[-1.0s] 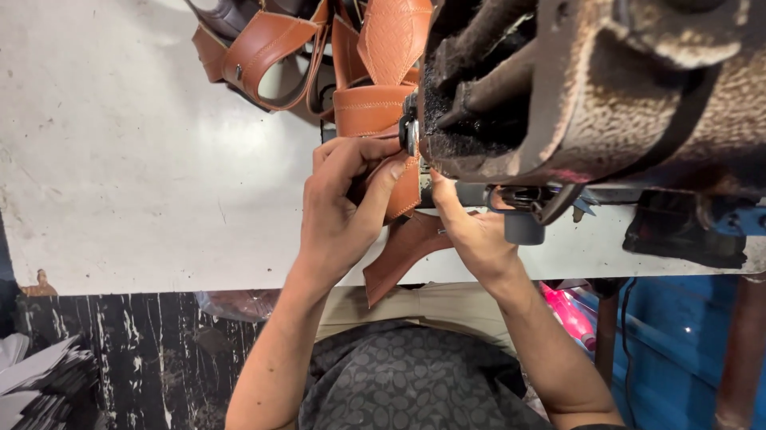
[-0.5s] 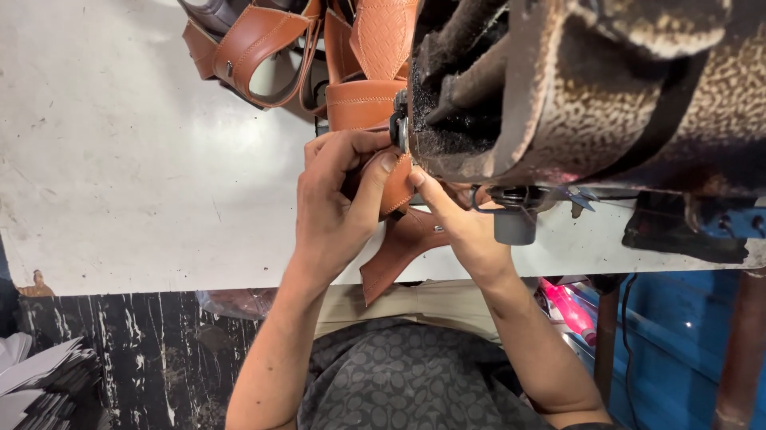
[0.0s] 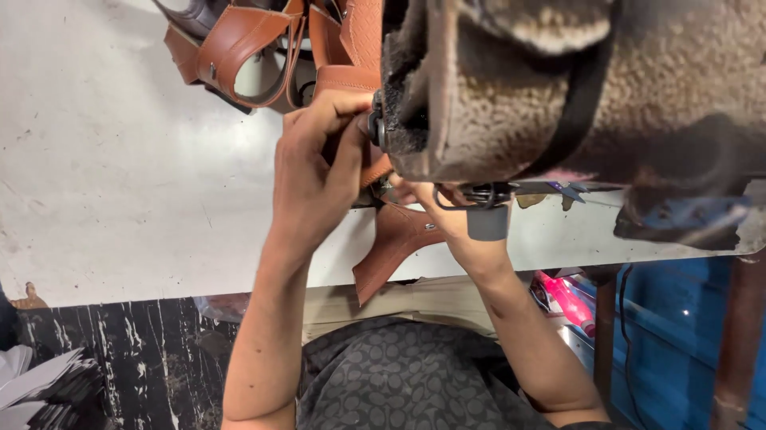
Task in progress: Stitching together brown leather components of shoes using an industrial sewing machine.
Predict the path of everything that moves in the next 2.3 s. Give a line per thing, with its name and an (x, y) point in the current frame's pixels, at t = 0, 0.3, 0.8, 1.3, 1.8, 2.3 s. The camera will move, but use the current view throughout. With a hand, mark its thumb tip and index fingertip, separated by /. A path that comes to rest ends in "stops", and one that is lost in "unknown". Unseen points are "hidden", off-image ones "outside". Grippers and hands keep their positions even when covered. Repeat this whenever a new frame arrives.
brown leather shoe upper with stitched band: (357, 110) (355, 80) (348, 70) (348, 70) (348, 70) hidden
curved brown leather piece with metal emblem: (397, 238) (397, 238) (372, 271) (280, 104) (287, 89) (298, 5)
left hand: (366, 115)/(375, 109) (370, 97)/(381, 96) (441, 340)/(417, 293) (361, 167)/(359, 133) (362, 157)/(365, 121) (370, 76)/(379, 58)
right hand: (414, 185)/(412, 170) (442, 238)/(464, 202) (473, 261)/(478, 247) (399, 186)/(395, 192) (398, 188)/(393, 180) (419, 179)/(402, 159)

